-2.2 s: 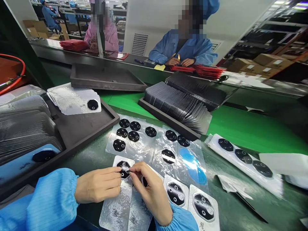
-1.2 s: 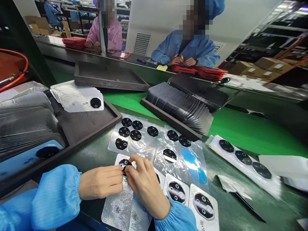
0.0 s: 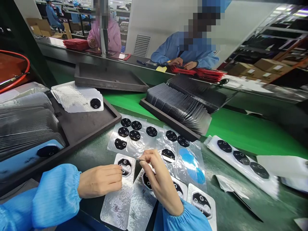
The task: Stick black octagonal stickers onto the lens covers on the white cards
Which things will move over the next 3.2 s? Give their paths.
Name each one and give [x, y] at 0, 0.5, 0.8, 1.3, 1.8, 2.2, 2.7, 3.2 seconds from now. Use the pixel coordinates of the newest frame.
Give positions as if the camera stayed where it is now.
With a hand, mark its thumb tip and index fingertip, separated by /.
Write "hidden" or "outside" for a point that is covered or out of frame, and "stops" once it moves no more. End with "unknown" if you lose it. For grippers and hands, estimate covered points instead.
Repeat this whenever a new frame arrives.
left hand: [119, 184]/[118, 187] [115, 176]/[117, 178] [116, 175]/[118, 177] [117, 175]/[118, 178] [116, 177]/[117, 179] [117, 177]/[116, 179] stops
right hand: [144, 160]/[139, 163] [148, 162]/[145, 162] [147, 163]/[145, 160] [139, 162]/[136, 165] [129, 161]/[122, 164] stops

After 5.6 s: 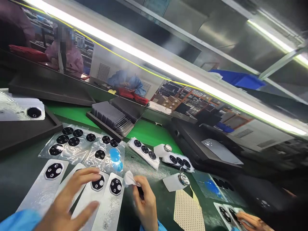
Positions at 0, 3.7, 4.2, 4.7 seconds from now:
black tweezers with white wipe: [136, 184] hidden [59, 179] [57, 178]

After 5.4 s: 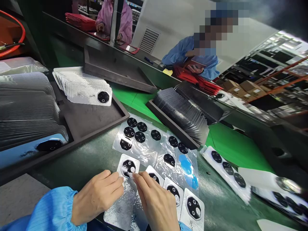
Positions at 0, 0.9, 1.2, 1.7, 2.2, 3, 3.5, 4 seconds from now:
black tweezers with white wipe: [136, 178] [135, 179] [137, 175] [131, 170] [131, 171] [132, 169] [132, 169] [173, 194]
left hand: [120, 185]/[121, 188] [119, 186]/[121, 189] [120, 185]/[121, 189] [120, 186]/[121, 189] [121, 186]/[121, 188] [120, 187]/[120, 189] [121, 185]/[120, 189] [129, 202]/[137, 197]
right hand: [137, 180]/[134, 177] [137, 180]/[134, 178] [139, 176]/[135, 175] [134, 171]/[131, 171] [133, 172]/[131, 171] [136, 168]/[131, 172] [136, 166]/[133, 171] [181, 194]/[172, 191]

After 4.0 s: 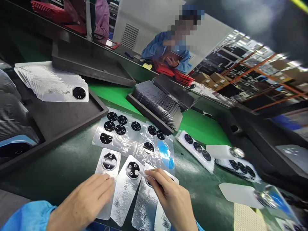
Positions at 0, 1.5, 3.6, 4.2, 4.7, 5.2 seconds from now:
black tweezers with white wipe: [147, 178] [141, 177] outside [243, 206] [186, 195] [144, 178]
left hand: [107, 193]/[116, 187] [123, 194]/[129, 191] unknown
right hand: [153, 176]/[147, 175] [147, 181]/[138, 175] outside unknown

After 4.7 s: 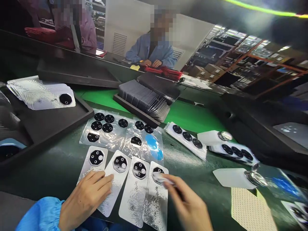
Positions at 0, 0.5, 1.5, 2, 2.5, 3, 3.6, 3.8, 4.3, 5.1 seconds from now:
black tweezers with white wipe: [167, 181] [126, 169] [124, 169] [123, 169] [123, 169] [123, 168] [173, 172] [183, 174] [189, 167] [190, 163]
left hand: [110, 188]/[114, 185] [110, 188]/[114, 185] [109, 187]/[113, 185] [109, 187]/[114, 184] [108, 187]/[114, 184] [108, 187]/[114, 184] [109, 186]/[113, 185] [109, 186]/[115, 182] [109, 185]/[117, 181] [106, 201]/[120, 183]
right hand: [170, 184]/[165, 177] [129, 171]/[127, 170] [125, 170]/[125, 168] [126, 169]/[125, 169] [127, 168]/[125, 169] [127, 167]/[126, 169] [168, 171]/[165, 167] [178, 172]/[176, 169] [189, 164]/[188, 162] [187, 160]/[193, 157]

